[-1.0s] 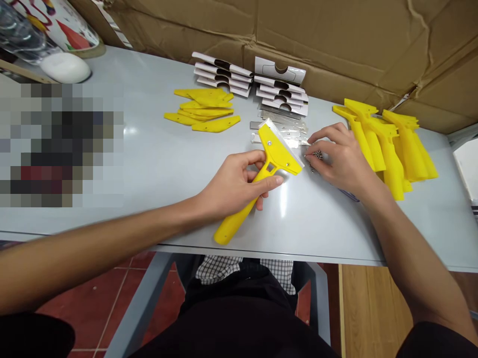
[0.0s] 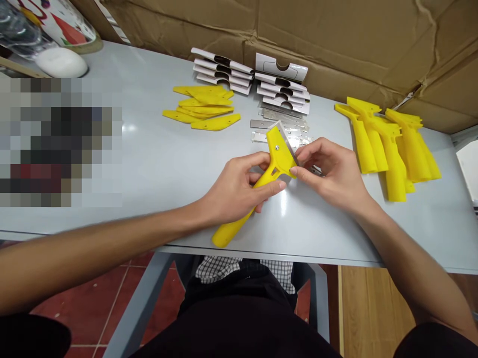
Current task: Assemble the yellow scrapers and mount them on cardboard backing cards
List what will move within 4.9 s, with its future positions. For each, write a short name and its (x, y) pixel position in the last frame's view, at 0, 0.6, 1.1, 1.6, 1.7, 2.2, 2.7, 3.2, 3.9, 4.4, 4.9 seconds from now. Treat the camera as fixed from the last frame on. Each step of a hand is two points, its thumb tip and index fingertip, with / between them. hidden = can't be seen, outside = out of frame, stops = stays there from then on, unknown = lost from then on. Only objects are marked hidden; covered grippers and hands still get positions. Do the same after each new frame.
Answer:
yellow scraper: (263, 181) (264, 173) (265, 171) (259, 167) (258, 166) (259, 167) (262, 170) (262, 172) (269, 205) (269, 202) (265, 197)
left hand: (289, 189)/(281, 176) (277, 182)/(279, 138) (259, 184)/(288, 173) (283, 160)/(286, 137) (284, 156)/(285, 134) (285, 158)/(287, 147) (282, 166)/(283, 152) (279, 164)/(282, 150) (293, 192)/(294, 181) (300, 200)/(291, 182) (292, 181)/(287, 169)
right hand: (288, 172)/(300, 164) (294, 171)/(311, 156) (301, 163)/(308, 159) (328, 157)/(323, 161) (329, 161)/(321, 163) (321, 163)/(313, 162) (320, 161)/(311, 162) (319, 159)/(313, 163) (298, 172)/(299, 173) (297, 172)/(299, 176) (317, 155)/(317, 160)

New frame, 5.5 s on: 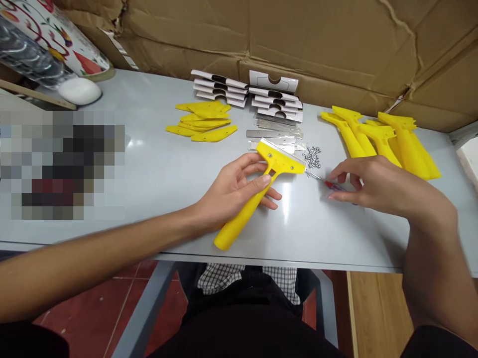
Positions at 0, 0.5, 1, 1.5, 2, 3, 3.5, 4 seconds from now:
clear purple screwdriver with red collar: (335, 186) (336, 185) (333, 171) (319, 171) (316, 171) (302, 173) (304, 171) (308, 172)
small metal screw: (270, 156) (271, 156) (274, 162) (275, 163) stops
right hand: (326, 197)/(333, 186) (334, 192)/(330, 187) (332, 175)/(327, 174) (320, 176)/(310, 171) (318, 174)/(306, 168) (312, 170)/(299, 160) (313, 166)/(307, 155) (316, 164)/(316, 162)

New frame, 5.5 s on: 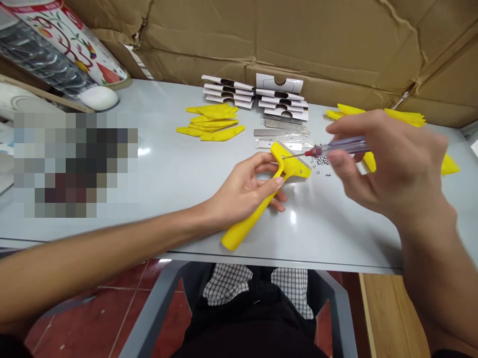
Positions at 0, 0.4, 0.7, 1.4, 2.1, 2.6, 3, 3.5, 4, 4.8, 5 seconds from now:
clear purple screwdriver with red collar: (326, 149) (326, 155) (327, 149) (327, 152) (327, 153) (325, 152) (325, 155) (322, 153) (325, 153) (326, 160) (327, 158)
right hand: (332, 149)/(330, 141) (328, 160)/(330, 159) (338, 146)/(335, 151) (331, 152)/(327, 150) (329, 155)/(324, 147) (333, 154)/(321, 153) (335, 147)/(340, 156) (326, 157)/(332, 153) (329, 150)/(337, 150) (338, 160)/(334, 158) (332, 165)/(334, 157)

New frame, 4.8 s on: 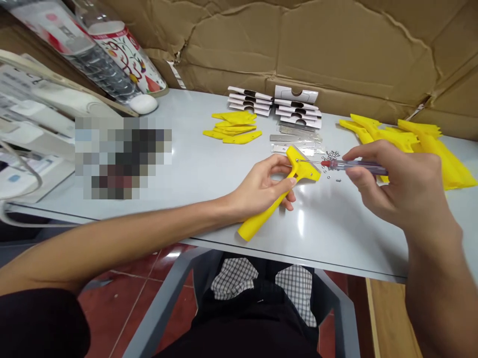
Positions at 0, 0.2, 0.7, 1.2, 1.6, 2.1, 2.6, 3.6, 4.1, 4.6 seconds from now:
clear purple screwdriver with red collar: (338, 164) (339, 162) (338, 160) (338, 157) (338, 156) (327, 151) (317, 141) (315, 135) (315, 132) (317, 138)
small metal screw: (297, 161) (297, 160) (297, 159) (297, 160) (297, 160) (294, 161) (288, 156) stops
right hand: (349, 164)/(345, 163) (343, 168)/(345, 161) (347, 166)/(350, 159) (348, 166)/(344, 148) (347, 167)/(341, 153) (335, 151)/(328, 149) (311, 145)/(314, 124) (325, 133)/(319, 138) (317, 133)/(314, 134) (323, 128)/(320, 133)

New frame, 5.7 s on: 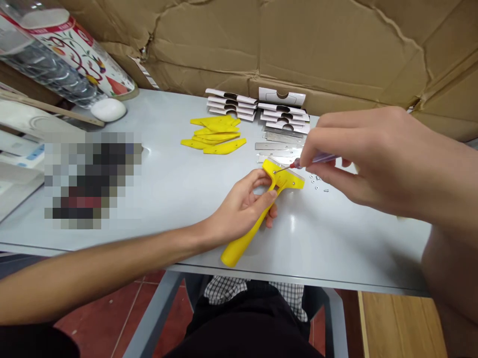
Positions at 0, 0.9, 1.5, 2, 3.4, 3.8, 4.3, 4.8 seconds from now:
clear purple screwdriver with red collar: (305, 161) (318, 177) (317, 173) (314, 172) (314, 173) (316, 174) (317, 171) (318, 177)
right hand: (314, 162)/(313, 175) (318, 174)/(336, 178) (318, 177)/(322, 167) (324, 174)/(319, 178) (323, 176)/(308, 172) (320, 174)/(318, 175) (325, 177)/(317, 168) (319, 182)/(326, 174)

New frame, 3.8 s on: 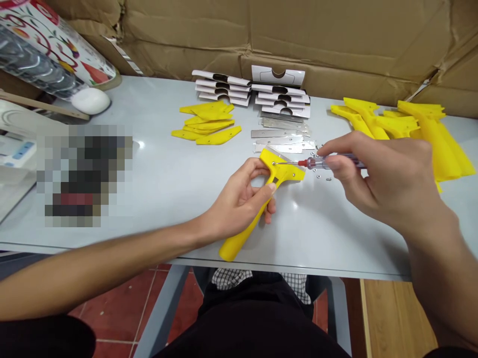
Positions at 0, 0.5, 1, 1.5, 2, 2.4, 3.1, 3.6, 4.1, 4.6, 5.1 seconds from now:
right hand: (321, 162)/(319, 163) (327, 165)/(318, 155) (320, 171)/(328, 161) (315, 168)/(337, 168) (309, 174)/(330, 162) (312, 175)/(328, 159) (318, 167)/(327, 163) (316, 168)/(324, 158) (318, 169)/(326, 162) (313, 170)/(332, 166) (332, 176)/(324, 162)

